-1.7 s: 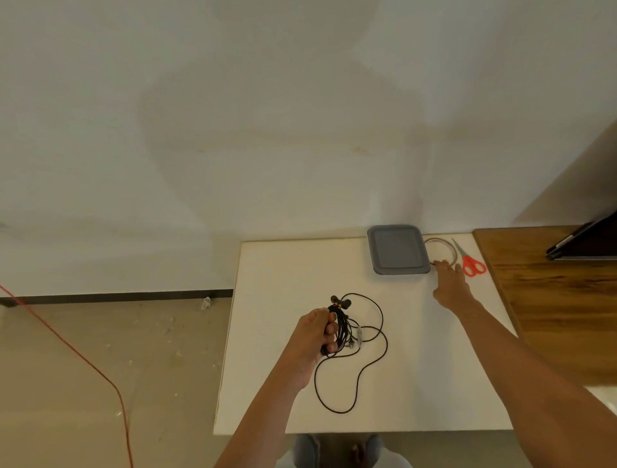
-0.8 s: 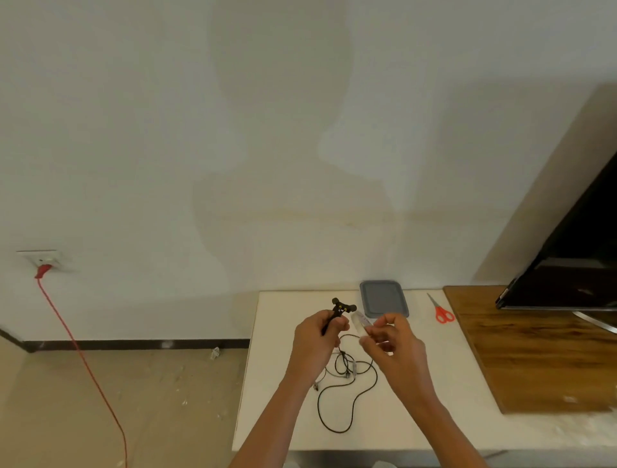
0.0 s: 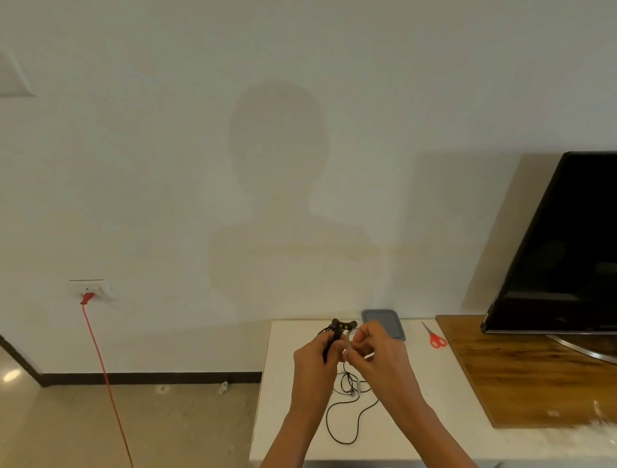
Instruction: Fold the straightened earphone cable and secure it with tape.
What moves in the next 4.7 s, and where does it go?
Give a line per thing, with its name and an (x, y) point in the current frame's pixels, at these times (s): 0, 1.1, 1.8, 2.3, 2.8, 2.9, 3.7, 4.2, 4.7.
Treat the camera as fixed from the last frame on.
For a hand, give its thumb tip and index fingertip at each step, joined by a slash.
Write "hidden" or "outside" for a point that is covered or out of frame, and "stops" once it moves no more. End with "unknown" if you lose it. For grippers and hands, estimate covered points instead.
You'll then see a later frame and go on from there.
coiled black earphones: (335, 334) (331, 375) (326, 360) (323, 366) (332, 378) (334, 380) (327, 386) (329, 385) (327, 376)
roll of clear tape: (355, 345) (368, 405) (363, 384) (361, 398) (365, 401) (367, 399) (356, 391) (352, 384) (346, 372)
left hand: (340, 340)/(350, 339) (324, 376)/(339, 381) (324, 368)/(337, 364) (329, 375)/(334, 365) (324, 375)/(336, 383) (326, 377)/(338, 384) (329, 384)/(335, 380) (329, 385)/(335, 380) (327, 377)/(336, 369)
right hand: (344, 345)/(355, 344) (339, 381)/(342, 382) (333, 370)/(332, 371) (331, 377)/(339, 375) (336, 382)/(345, 378) (338, 380)/(347, 376) (329, 372)/(333, 372) (334, 367)/(329, 365) (333, 364)/(327, 362)

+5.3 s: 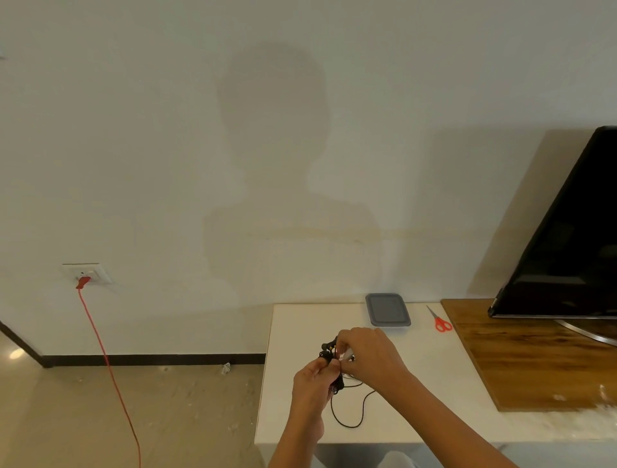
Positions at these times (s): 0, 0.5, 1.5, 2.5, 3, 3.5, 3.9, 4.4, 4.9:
coiled black earphones: (333, 363) (327, 364) (353, 340) (370, 348) (369, 348) (374, 349) (378, 351) (381, 362) (379, 365)
roll of clear tape: (350, 359) (362, 372) (379, 349) (406, 359) stops
red-handled scissors: (440, 321) (440, 321) (440, 321) (440, 321) (429, 351) (433, 402) (430, 414) (414, 407) (396, 399)
left hand: (339, 362)/(343, 361) (337, 365)/(337, 366) (358, 345)/(364, 349) (378, 355)/(377, 359) (377, 354)/(378, 355) (382, 355)/(381, 356) (387, 358)/(385, 365) stops
right hand: (334, 353)/(336, 345) (350, 352)/(343, 351) (378, 355)/(379, 350) (427, 333)/(433, 323) (425, 357)/(435, 352) (433, 404)/(438, 403) (442, 455)/(443, 431) (417, 410)/(421, 428) (389, 397)/(389, 403)

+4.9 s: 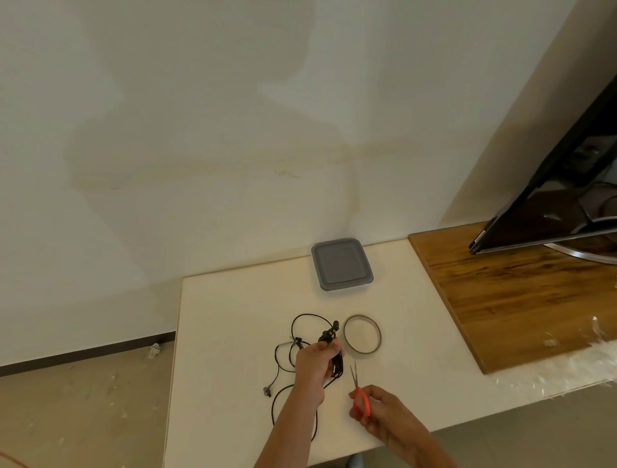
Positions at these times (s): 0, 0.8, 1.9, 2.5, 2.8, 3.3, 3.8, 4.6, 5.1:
coiled black earphones: (334, 351) (330, 351) (302, 353) (246, 462) outside outside outside outside outside
red-handled scissors: (360, 394) (350, 359) hidden (401, 454) stops
left hand: (341, 343)/(343, 350) (337, 343)/(340, 351) (304, 345)/(314, 343) (262, 457)/(279, 429) outside outside outside outside outside
right hand: (350, 400)/(350, 401) (349, 360)/(341, 366) (326, 377)/(322, 356) outside/(256, 456) outside outside outside outside outside

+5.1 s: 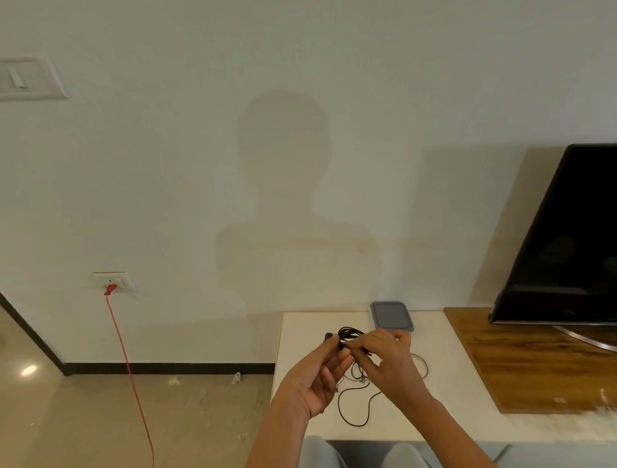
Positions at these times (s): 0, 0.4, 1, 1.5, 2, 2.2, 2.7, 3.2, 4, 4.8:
coiled black earphones: (349, 337) (349, 341) (349, 343) (346, 343) (345, 343) (348, 348) (341, 340) (334, 338) (321, 366) (306, 385)
left hand: (343, 341)/(349, 349) (342, 349)/(348, 358) (346, 346)/(350, 356) (342, 343)/(348, 351) (340, 335)/(346, 343) (342, 337)/(348, 350) (337, 337)/(341, 347) (329, 336)/(335, 349) (322, 374)/(324, 375) (303, 388)/(289, 390)
right hand: (352, 348)/(347, 344) (351, 358)/(350, 353) (350, 353)/(348, 352) (348, 352)/(347, 351) (350, 336)/(345, 343) (350, 341)/(351, 360) (342, 345)/(343, 341) (338, 348)/(334, 338) (339, 410)/(329, 391) (344, 415)/(353, 400)

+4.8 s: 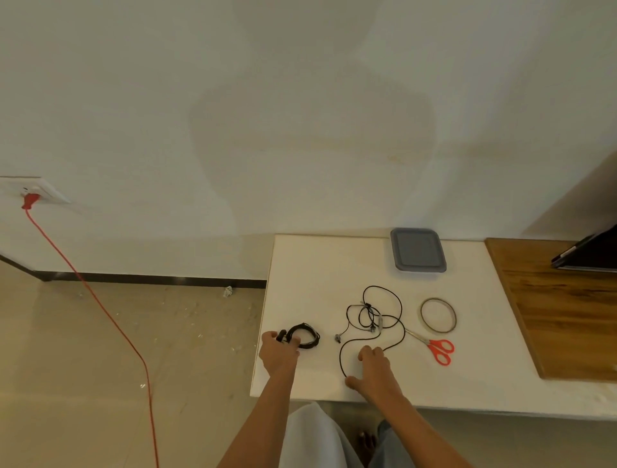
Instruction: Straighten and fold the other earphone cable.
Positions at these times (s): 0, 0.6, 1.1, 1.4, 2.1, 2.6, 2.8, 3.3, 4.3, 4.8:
black earphones with inline remote: (372, 323) (370, 310) (391, 237) (394, 212) (408, 255) (361, 273) (355, 273) (390, 255) (370, 272) (363, 273)
left hand: (298, 339)/(280, 338) (369, 320)/(374, 331) (326, 274)/(333, 299) (335, 244)/(351, 274) (352, 246)/(380, 265) (364, 241)/(381, 240) (376, 226)/(395, 218) (385, 259)/(383, 275) (313, 255)/(325, 283) (354, 259)/(347, 301)
right hand: (347, 376)/(359, 356) (371, 324)/(366, 325) (486, 242)/(477, 234) (474, 262)/(467, 253) (436, 288)/(439, 288) (395, 289)/(394, 263) (360, 266)/(366, 244) (403, 224)/(385, 240) (397, 275)/(392, 267) (368, 269)/(379, 259)

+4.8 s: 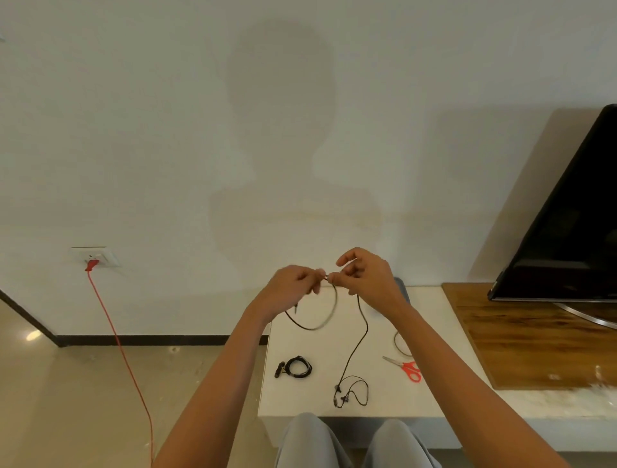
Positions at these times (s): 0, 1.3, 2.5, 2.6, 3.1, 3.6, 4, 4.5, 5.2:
black earphones with inline remote: (335, 290) (343, 283) (313, 231) (312, 231) (310, 231) (312, 232) (333, 256) (335, 264) (335, 280)
left hand: (322, 266)/(321, 290) (324, 248)/(323, 254) (297, 189)/(289, 197) (296, 188)/(288, 196) (291, 189)/(283, 197) (295, 194)/(287, 202) (325, 229)/(325, 232) (320, 242)/(314, 251) (297, 248)/(302, 250)
right hand: (331, 272)/(337, 268) (332, 268)/(325, 284) (356, 374)/(361, 371) (356, 374)/(359, 372) (361, 364)/(353, 357) (361, 372)/(352, 360) (334, 263)/(334, 245) (320, 287)/(321, 274) (357, 279)/(350, 275)

